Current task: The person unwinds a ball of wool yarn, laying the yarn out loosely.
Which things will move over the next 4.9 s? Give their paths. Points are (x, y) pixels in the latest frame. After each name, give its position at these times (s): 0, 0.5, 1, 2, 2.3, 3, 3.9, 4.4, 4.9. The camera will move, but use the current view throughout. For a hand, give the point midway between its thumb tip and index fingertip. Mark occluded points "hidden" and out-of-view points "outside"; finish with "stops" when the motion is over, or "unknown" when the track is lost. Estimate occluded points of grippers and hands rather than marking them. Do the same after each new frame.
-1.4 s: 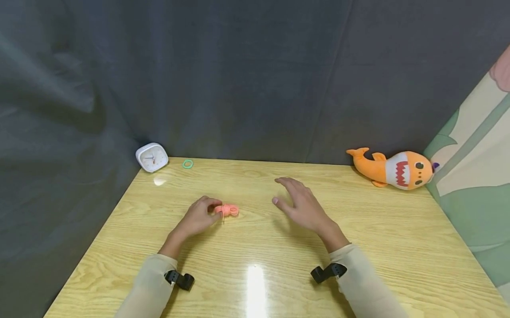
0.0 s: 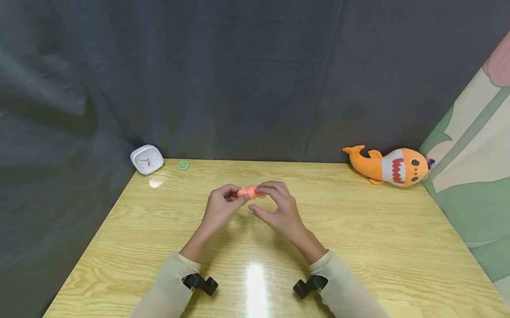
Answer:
coral pink yarn bundle: (251, 193) (254, 195) (256, 196) (247, 184) (243, 183) (237, 178) (230, 176) (228, 175) (225, 175)
left hand: (253, 196) (255, 198) (257, 199) (245, 185) (242, 183) (236, 180) (230, 178) (228, 176) (225, 175)
right hand: (259, 200) (263, 198) (267, 197) (297, 187) (307, 183) (326, 175) (363, 165) (384, 162) (405, 159)

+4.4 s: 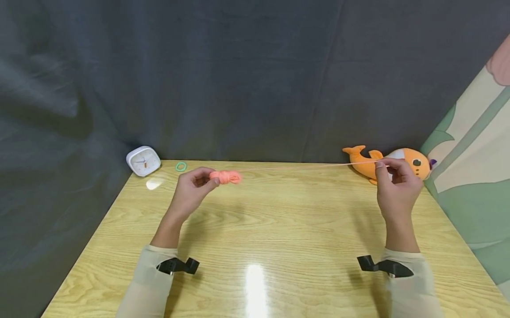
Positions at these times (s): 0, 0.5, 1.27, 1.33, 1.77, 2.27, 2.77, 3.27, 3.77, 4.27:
coral pink yarn bundle: (226, 178) (223, 177) (216, 175) (215, 175) (208, 176) (221, 179) (237, 187) stops
left hand: (226, 178) (223, 178) (216, 177) (215, 177) (208, 176) (222, 180) (237, 188) stops
right hand: (386, 163) (407, 160) (435, 161) (438, 161) (454, 168) (426, 172) (387, 164) (301, 175) (265, 185) (258, 189)

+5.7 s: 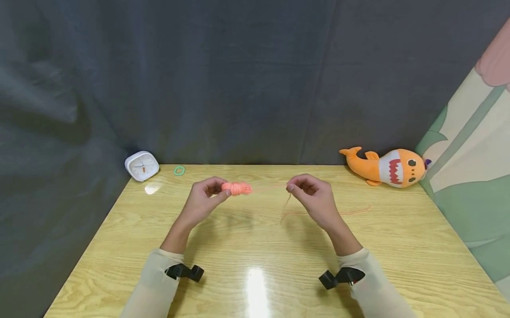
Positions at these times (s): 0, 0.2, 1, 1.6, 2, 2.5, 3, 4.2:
coral pink yarn bundle: (237, 189) (236, 189) (232, 188) (229, 185) (226, 184) (225, 183) (218, 179) (210, 174)
left hand: (236, 190) (235, 191) (234, 189) (231, 187) (226, 185) (226, 184) (218, 181) (212, 177)
right hand: (295, 186) (303, 184) (335, 175) (367, 165) (384, 161) (405, 159) (422, 157) (440, 163)

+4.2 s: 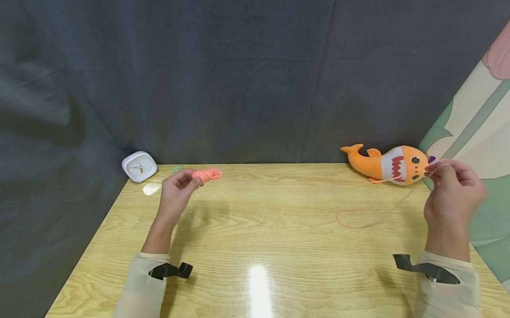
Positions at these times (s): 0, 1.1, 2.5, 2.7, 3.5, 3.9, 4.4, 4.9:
coral pink yarn bundle: (206, 175) (224, 181) (226, 179) (226, 178) (229, 182) stops
left hand: (209, 177) (224, 182) stops
right hand: (444, 161) (319, 174) (253, 205) (260, 199) (291, 176) (302, 173) (319, 173) (337, 166)

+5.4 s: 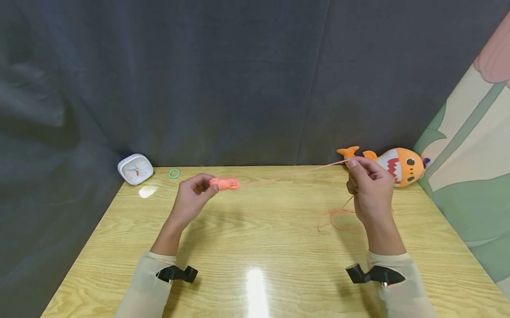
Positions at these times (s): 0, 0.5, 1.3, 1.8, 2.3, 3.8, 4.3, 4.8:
coral pink yarn bundle: (224, 184) (223, 184) (221, 183) (219, 184) (209, 176) (196, 172) (193, 173) (187, 171)
left hand: (225, 185) (223, 184) (222, 184) (219, 184) (210, 178) (198, 175) (194, 175) (188, 173)
right hand: (354, 161) (371, 157) (393, 154) (400, 153) (406, 153) (447, 158) (459, 161) (459, 164)

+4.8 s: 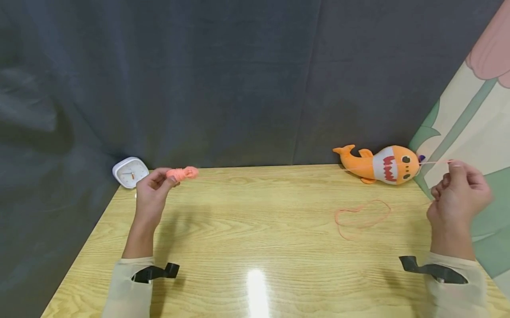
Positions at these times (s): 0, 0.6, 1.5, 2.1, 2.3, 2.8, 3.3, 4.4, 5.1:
coral pink yarn bundle: (182, 173) (202, 180) (211, 182) stops
left hand: (183, 176) (204, 180) (213, 183) (213, 183) (212, 183) stops
right hand: (453, 161) (396, 183) (297, 181) (241, 198) (234, 204) (244, 205) (265, 182) (301, 176) (331, 163)

